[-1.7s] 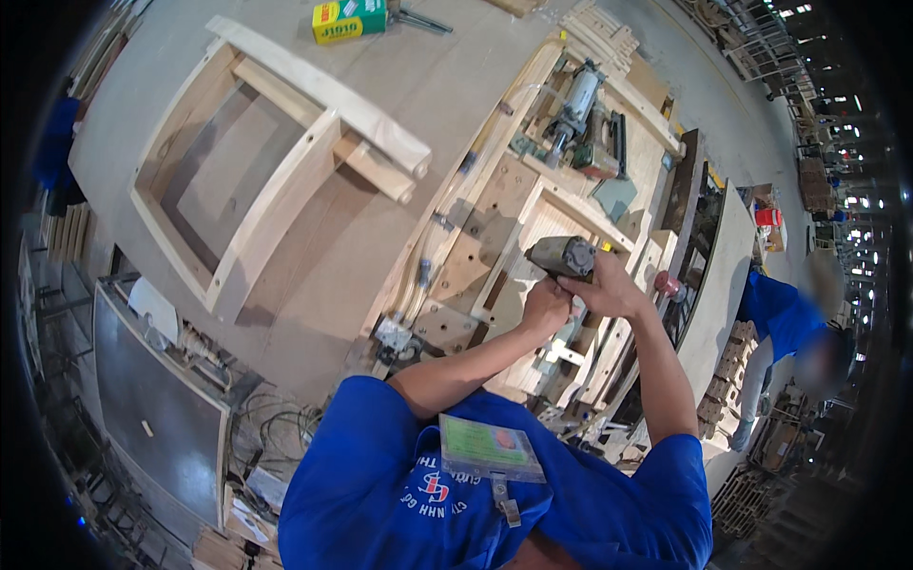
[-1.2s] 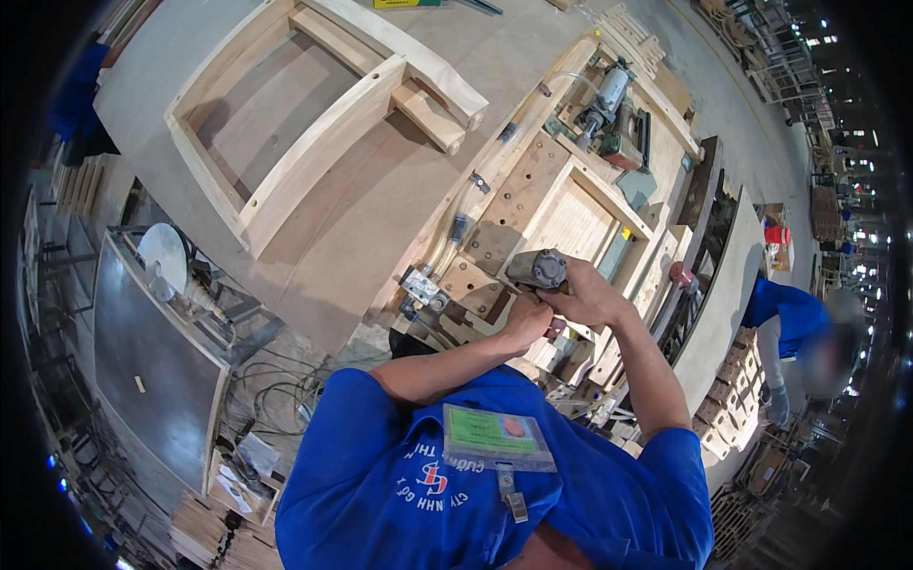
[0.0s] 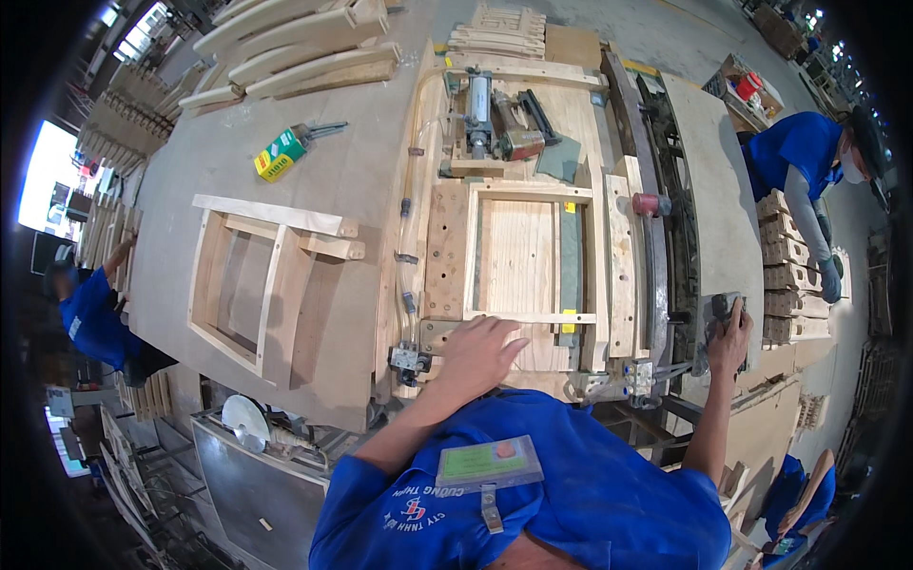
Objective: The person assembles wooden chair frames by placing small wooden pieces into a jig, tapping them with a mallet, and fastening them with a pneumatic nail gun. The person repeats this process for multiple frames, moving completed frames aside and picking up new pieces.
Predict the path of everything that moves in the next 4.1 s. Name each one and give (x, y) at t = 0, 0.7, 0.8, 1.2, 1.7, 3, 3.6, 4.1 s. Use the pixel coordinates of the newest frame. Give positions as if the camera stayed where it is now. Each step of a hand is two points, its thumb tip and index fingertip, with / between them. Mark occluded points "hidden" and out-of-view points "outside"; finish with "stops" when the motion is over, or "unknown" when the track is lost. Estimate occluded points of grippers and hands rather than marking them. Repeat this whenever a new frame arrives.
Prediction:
wooden chair frame: (535, 256) (537, 256) (538, 254) (543, 273) (353, 193) (280, 308) (452, 223) (260, 338)
wooden chair frame: hidden hidden hidden hidden hidden (702, 536) (679, 525) (720, 497)
left hand: (519, 341)/(512, 326) (549, 327)/(546, 307) (547, 327)/(546, 307) (583, 309)/(579, 283) (446, 259)/(433, 242) (267, 254)/(243, 235) (460, 295)/(451, 263) (598, 407)/(599, 391)
right hand: (724, 323)/(740, 296) (638, 378)/(634, 367) (640, 374)/(637, 364) (690, 325)/(686, 317) (686, 285)/(683, 268) (594, 435)/(598, 415) (712, 528)/(720, 525) (759, 518)/(774, 511)

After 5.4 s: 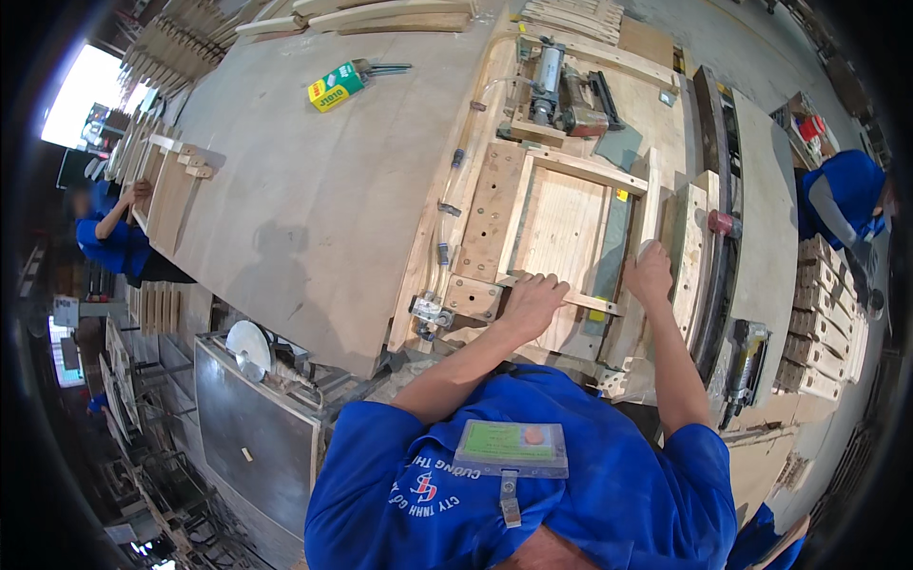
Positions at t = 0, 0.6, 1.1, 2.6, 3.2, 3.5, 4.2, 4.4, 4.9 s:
red-headed mallet: (722, 242) (722, 242) (722, 242) (660, 353) (661, 206) (664, 103) (690, 193) (696, 220) (688, 214)
left hand: (563, 302)/(561, 290) (501, 299)/(504, 289) (580, 278)/(576, 275) (587, 277)/(579, 275) (593, 277)/(583, 275) (580, 274)/(572, 271) stops
right hand: (630, 256)/(651, 245) (566, 322)/(580, 290) (688, 386)/(714, 375) (631, 403)/(632, 399) (669, 240)/(659, 256) (656, 186)/(643, 212) (684, 247)/(688, 260) (688, 266)/(696, 271) (740, 360)/(764, 345)

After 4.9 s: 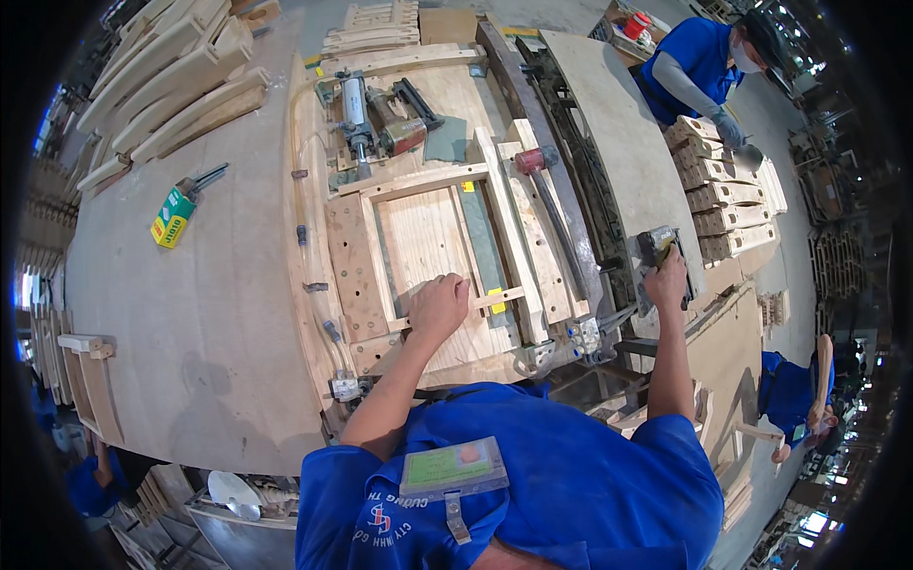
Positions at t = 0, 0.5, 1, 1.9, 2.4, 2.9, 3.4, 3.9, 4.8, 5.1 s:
pneumatic nail gun: (663, 259) (640, 294) (548, 301) (507, 170) (506, 164) (506, 167) (381, 179) (377, 177) (414, 301) (431, 287)
left hand: (465, 283)/(457, 285) (526, 320)/(520, 320) (546, 325)/(539, 339) (515, 207)/(507, 215) (513, 204)/(505, 213) (514, 202)/(504, 211) (420, 196)/(424, 200) (417, 193)/(423, 197) (460, 301)/(467, 293) (477, 294)/(482, 304)
right hand: (656, 267)/(672, 241) (632, 297)/(633, 299) (543, 315)/(551, 304) (503, 177)/(515, 178) (499, 175)/(513, 176) (500, 175)/(511, 174) (407, 192)/(406, 175) (398, 193)/(398, 174) (430, 314)/(411, 298) (436, 309)/(414, 292)

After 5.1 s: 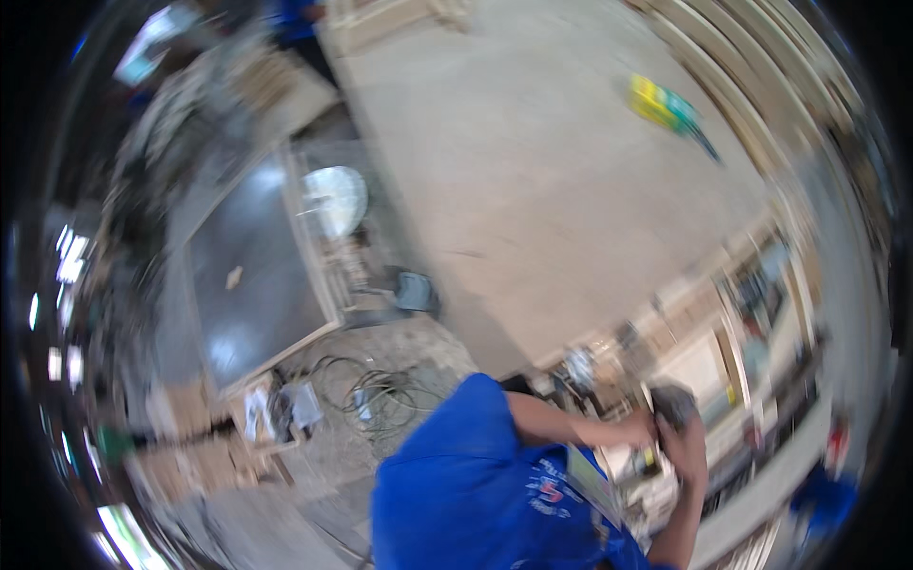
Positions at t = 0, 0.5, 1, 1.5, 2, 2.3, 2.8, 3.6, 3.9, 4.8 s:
pneumatic nail gun: (673, 408) hidden hidden hidden hidden hidden hidden hidden (695, 540) (695, 540)
wooden chair frame: (692, 382) (692, 382) (688, 390) (689, 383) (687, 379) (688, 383) (692, 386) (711, 404) (767, 392) (535, 174)
left hand: (657, 435)/(647, 440) (644, 381)/(631, 376) (654, 429)/(651, 414) (634, 419)/(644, 412) (642, 427)/(646, 421) (638, 428)/(647, 421) (635, 432)/(645, 422) (670, 458)/(678, 446) (699, 449)/(706, 446) (546, 231)/(535, 204)
right hand: (663, 422)/(669, 396) (690, 457)/(701, 442) (675, 478)/(680, 468) (659, 504)/(658, 499) (654, 517)/(651, 512) (673, 513)/(676, 505) (699, 474)/(693, 470) (733, 457)/(755, 449) (754, 467)/(772, 456) (671, 493)/(684, 482)

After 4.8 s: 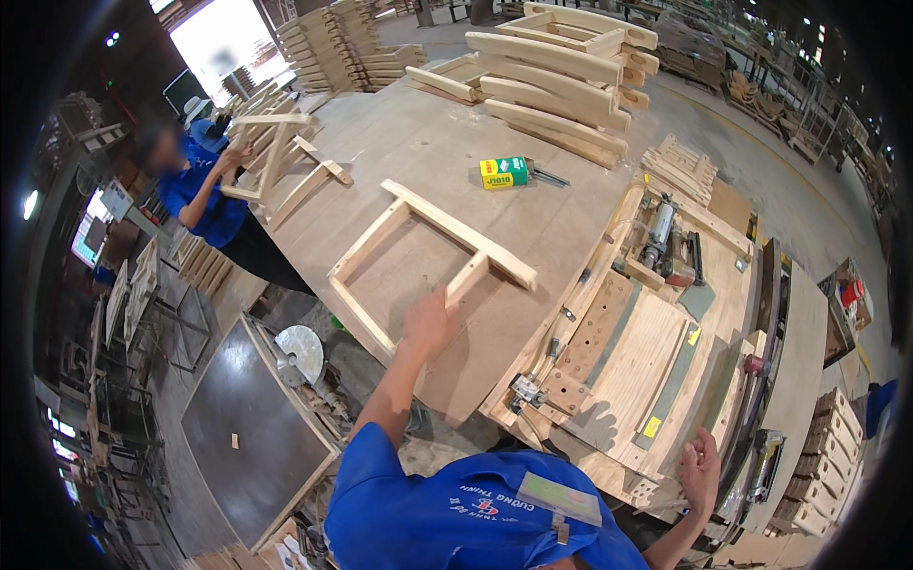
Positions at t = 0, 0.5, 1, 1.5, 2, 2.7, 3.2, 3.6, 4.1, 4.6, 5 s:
wooden chair frame: (425, 271) (409, 251) hidden hidden hidden (405, 265) stops
wooden chair frame: hidden outside outside outside outside (725, 462) (684, 366) (660, 362) (657, 362) (669, 363) (657, 363)
left hand: (454, 307)/(439, 293) (450, 287)/(432, 266) (542, 314)/(537, 285) (664, 441)/(671, 410) (697, 544)/(707, 534) (647, 496)/(663, 490) (631, 414)/(636, 403) (616, 408)/(617, 398) (610, 410)/(613, 401) (627, 402)/(632, 393) (647, 396)/(641, 394)
right hand: (686, 445)/(698, 431) (619, 494)/(636, 481) outside outside outside (745, 494)/(754, 501) (713, 390)/(728, 393) (687, 382)/(699, 385) (619, 429)/(636, 407) (625, 438)/(646, 414) (701, 510)/(724, 503)

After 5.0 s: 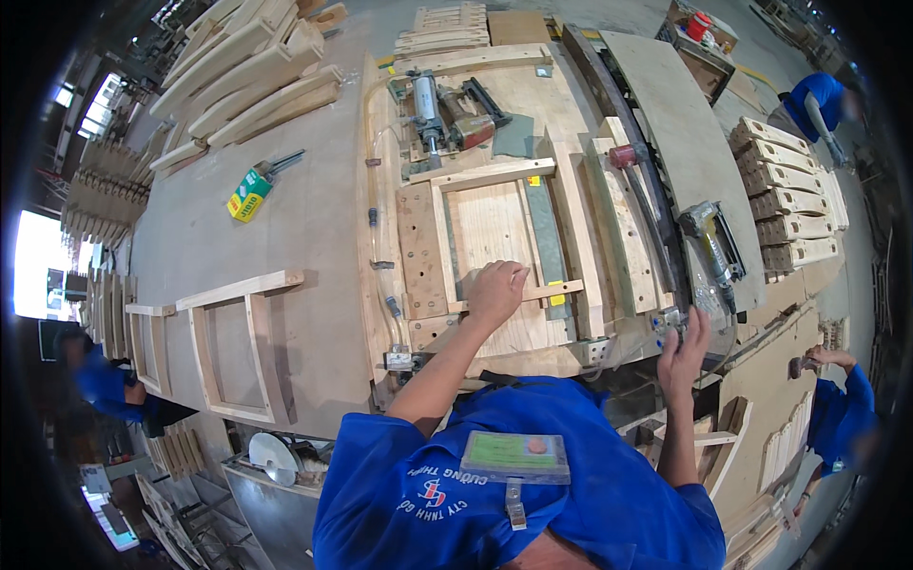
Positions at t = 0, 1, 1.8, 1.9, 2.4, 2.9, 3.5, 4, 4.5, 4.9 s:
pneumatic nail gun: (712, 245) (712, 245) (712, 245) (712, 245) (712, 245) (712, 245) (723, 249) (619, 302) (612, 300) (610, 223)
red-headed mallet: (629, 175) (690, 136) (713, 52) (565, 103) (549, 125) (605, 184) stops
left hand: (525, 269)/(520, 269) (523, 269)/(517, 267) (523, 270)/(517, 272) (527, 268)/(521, 270) (526, 272)/(521, 272) (603, 567)/(648, 546) (562, 326)/(562, 315) (598, 317)/(591, 333) (594, 316)/(587, 332) (593, 260)/(586, 258)
right hand: (676, 331)/(696, 309) (691, 227)/(673, 237) (598, 162)/(578, 169) (530, 186)/(533, 183) (570, 198)/(574, 215) (618, 241)/(628, 226) (708, 246)/(716, 236) (603, 303)/(608, 299) (597, 303)/(604, 292) (587, 222)/(593, 220)

